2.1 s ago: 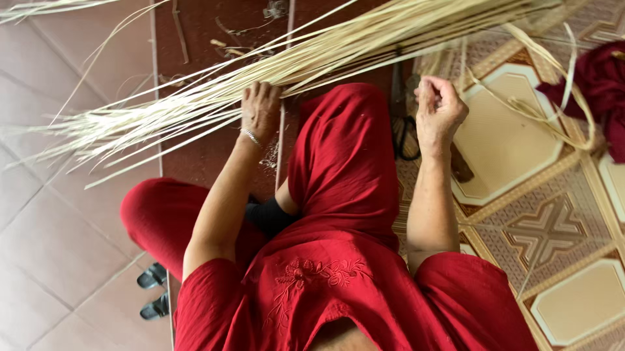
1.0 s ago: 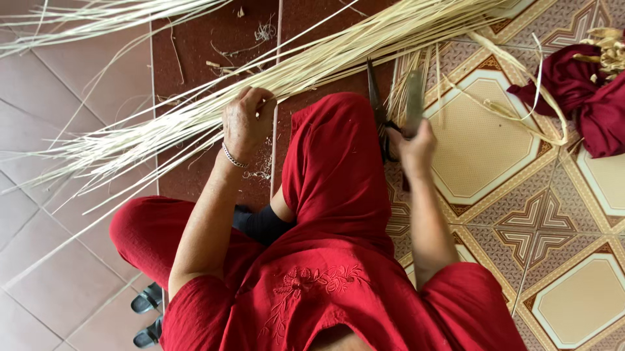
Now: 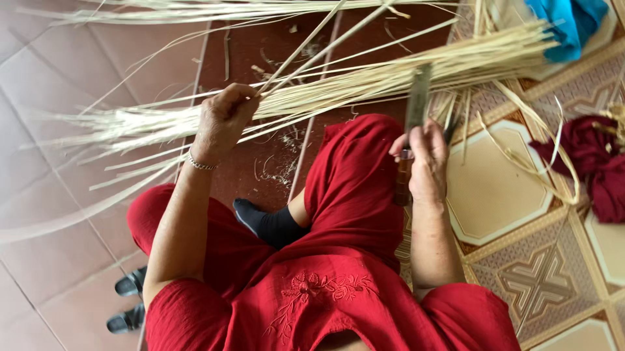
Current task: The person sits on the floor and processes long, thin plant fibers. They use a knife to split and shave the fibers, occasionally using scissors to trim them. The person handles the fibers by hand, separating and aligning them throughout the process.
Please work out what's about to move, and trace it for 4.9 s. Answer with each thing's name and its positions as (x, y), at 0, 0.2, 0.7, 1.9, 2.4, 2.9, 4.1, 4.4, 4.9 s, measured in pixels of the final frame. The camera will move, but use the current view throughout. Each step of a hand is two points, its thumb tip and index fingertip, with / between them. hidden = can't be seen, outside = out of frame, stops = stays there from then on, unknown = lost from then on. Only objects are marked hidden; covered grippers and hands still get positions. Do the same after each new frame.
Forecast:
wooden-handled knife: (412, 132) (366, 128) (307, 121) (237, 101) (259, 96) (220, 128) (209, 158) (203, 158) (202, 158)
long pale fiber strip: (249, 99) (246, 108) (239, 114) (171, 131) (140, 159) (96, 238) (74, 208) (70, 213) (69, 214)
left hand: (256, 102)/(256, 98) (254, 115)/(256, 112) (237, 124)/(237, 118) (177, 140)/(174, 130) (182, 138)/(178, 133) (206, 129)/(208, 121) (201, 146)/(205, 146) (201, 147)/(204, 148) (200, 148)/(205, 151)
right hand: (420, 127)/(410, 123) (373, 120)/(367, 123) (317, 115)/(311, 86) (249, 97)/(245, 75) (272, 86)/(269, 63) (240, 112)/(231, 93) (242, 147)/(211, 133) (240, 148)/(206, 137) (240, 145)/(203, 141)

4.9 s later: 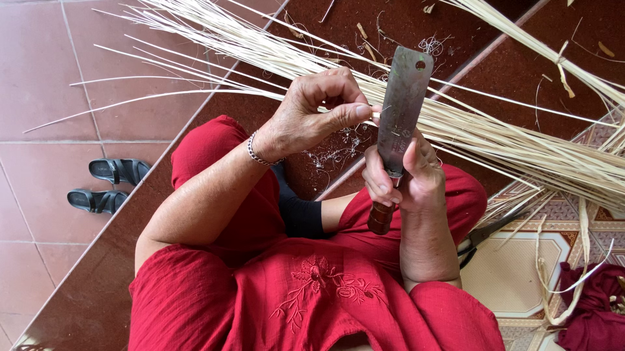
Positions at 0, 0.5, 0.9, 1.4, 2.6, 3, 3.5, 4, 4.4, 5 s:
long pale fiber strip: (200, 92) (199, 91) (200, 86) (200, 94) (205, 99) (208, 74) (208, 71) (219, 95) (224, 102) (241, 91)
right hand: (420, 144)/(379, 110) (421, 142)/(375, 114) (419, 142)/(374, 114) (412, 145)/(375, 115) (417, 137)/(374, 109) (421, 144)/(367, 116) (411, 137)/(368, 118) (427, 132)/(370, 110) (419, 131)/(374, 113) (417, 133)/(374, 122)

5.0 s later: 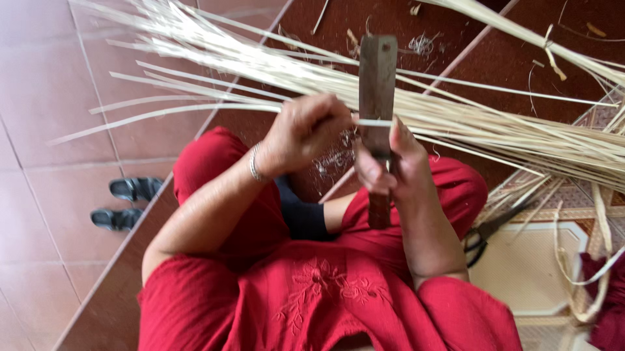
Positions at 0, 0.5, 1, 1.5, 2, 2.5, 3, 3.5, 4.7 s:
wooden-handled knife: (377, 130) (402, 148) (430, 169) (464, 194) (475, 124) (480, 92) (473, 70) (478, 68) (372, 101)
long pale fiber strip: (225, 106) (302, 149) (298, 158) (326, 162) (347, 170) (346, 139) (353, 123) (352, 105) (355, 89)
left hand: (350, 123)/(345, 122) (342, 246)/(356, 239) (345, 237)/(350, 235) (362, 214)/(363, 199) (358, 170)/(353, 165) (343, 135)/(338, 130) (345, 121)/(343, 118) (342, 104)/(341, 103) (338, 85)/(336, 84)
right hand: (399, 127)/(356, 121) (428, 229)/(395, 251) (404, 273)/(392, 270) (484, 199)/(425, 201) (496, 132)/(448, 122) (507, 85)/(466, 92) (504, 52)/(461, 57) (506, 43)/(470, 45) (389, 91)/(362, 94)

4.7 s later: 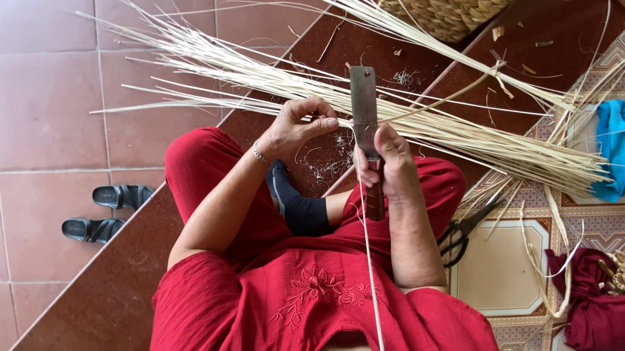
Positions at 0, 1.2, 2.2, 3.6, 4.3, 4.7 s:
wooden-handled knife: (368, 141) (373, 116) (387, 137) outside (437, 184) (444, 173)
long pale fiber strip: (352, 129) (336, 112) (358, 110) (345, 280) (349, 211) (360, 199)
left hand: (335, 124)/(333, 123) (326, 111)/(325, 113) (337, 116)/(337, 110) (308, 230)/(301, 213) (346, 213)/(339, 206) (340, 188)/(336, 185)
right hand: (385, 133)/(358, 133) (384, 86)/(358, 94) (407, 118)/(371, 114) outside/(387, 322) (463, 182)/(417, 169) (467, 168)/(428, 159)

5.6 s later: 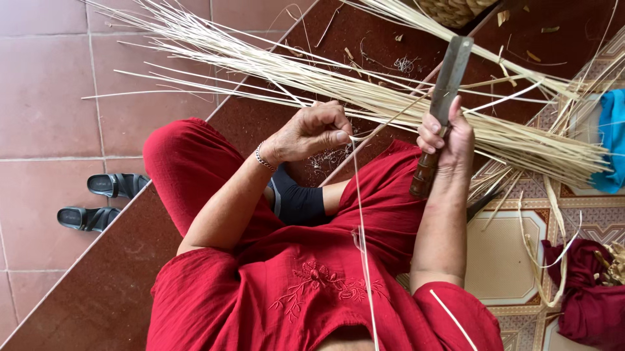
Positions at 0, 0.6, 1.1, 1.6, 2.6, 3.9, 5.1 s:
wooden-handled knife: (439, 117) (387, 151) (383, 134) (371, 125) (380, 130) (369, 308) (366, 161)
long pale fiber strip: (353, 140) (355, 134) (348, 132) (325, 124) (368, 104) (340, 265) (331, 200)
left hand: (346, 138)/(341, 139) (344, 130)/(345, 109) (344, 127)/(344, 129) (332, 99)/(323, 122) (344, 101)/(343, 82) (323, 230)/(331, 217) (331, 173)/(322, 186)
right hand: (464, 100)/(433, 98) (403, 150)/(370, 132) (401, 118)/(366, 121) (384, 100)/(356, 105) (400, 115)/(365, 105) (416, 295)/(367, 291) (387, 144)/(352, 149)

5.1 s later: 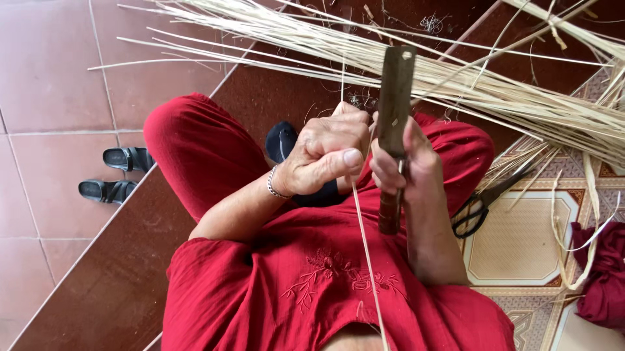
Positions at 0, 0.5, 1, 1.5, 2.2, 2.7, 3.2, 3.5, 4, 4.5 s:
wooden-handled knife: (393, 138) (386, 117) (399, 88) (443, 79) (386, 116) (357, 113) (364, 102) (369, 96) (378, 88) (382, 87)
long pale fiber strip: (353, 183) (336, 140) (326, 112) (331, 82) (343, 80) (330, 104) (319, 98) (313, 94) (299, 86) (298, 67)
left hand: (356, 157)/(343, 169) (340, 103)/(332, 134) (326, 72)/(320, 108) (319, 78)/(319, 83) (334, 76)/(328, 78) (332, 83)/(323, 101) (330, 83)/(318, 99) (321, 83)/(317, 94) (307, 71)/(305, 84) (295, 65)/(299, 68)
right hand: (418, 120)/(377, 124) (403, 93)/(382, 96) (419, 61)/(397, 62) (469, 67)/(431, 49) (404, 113)/(365, 83) (370, 84)/(342, 98) (374, 70)/(350, 78) (379, 64)/(355, 71) (390, 59)/(368, 63) (399, 56)/(375, 57)

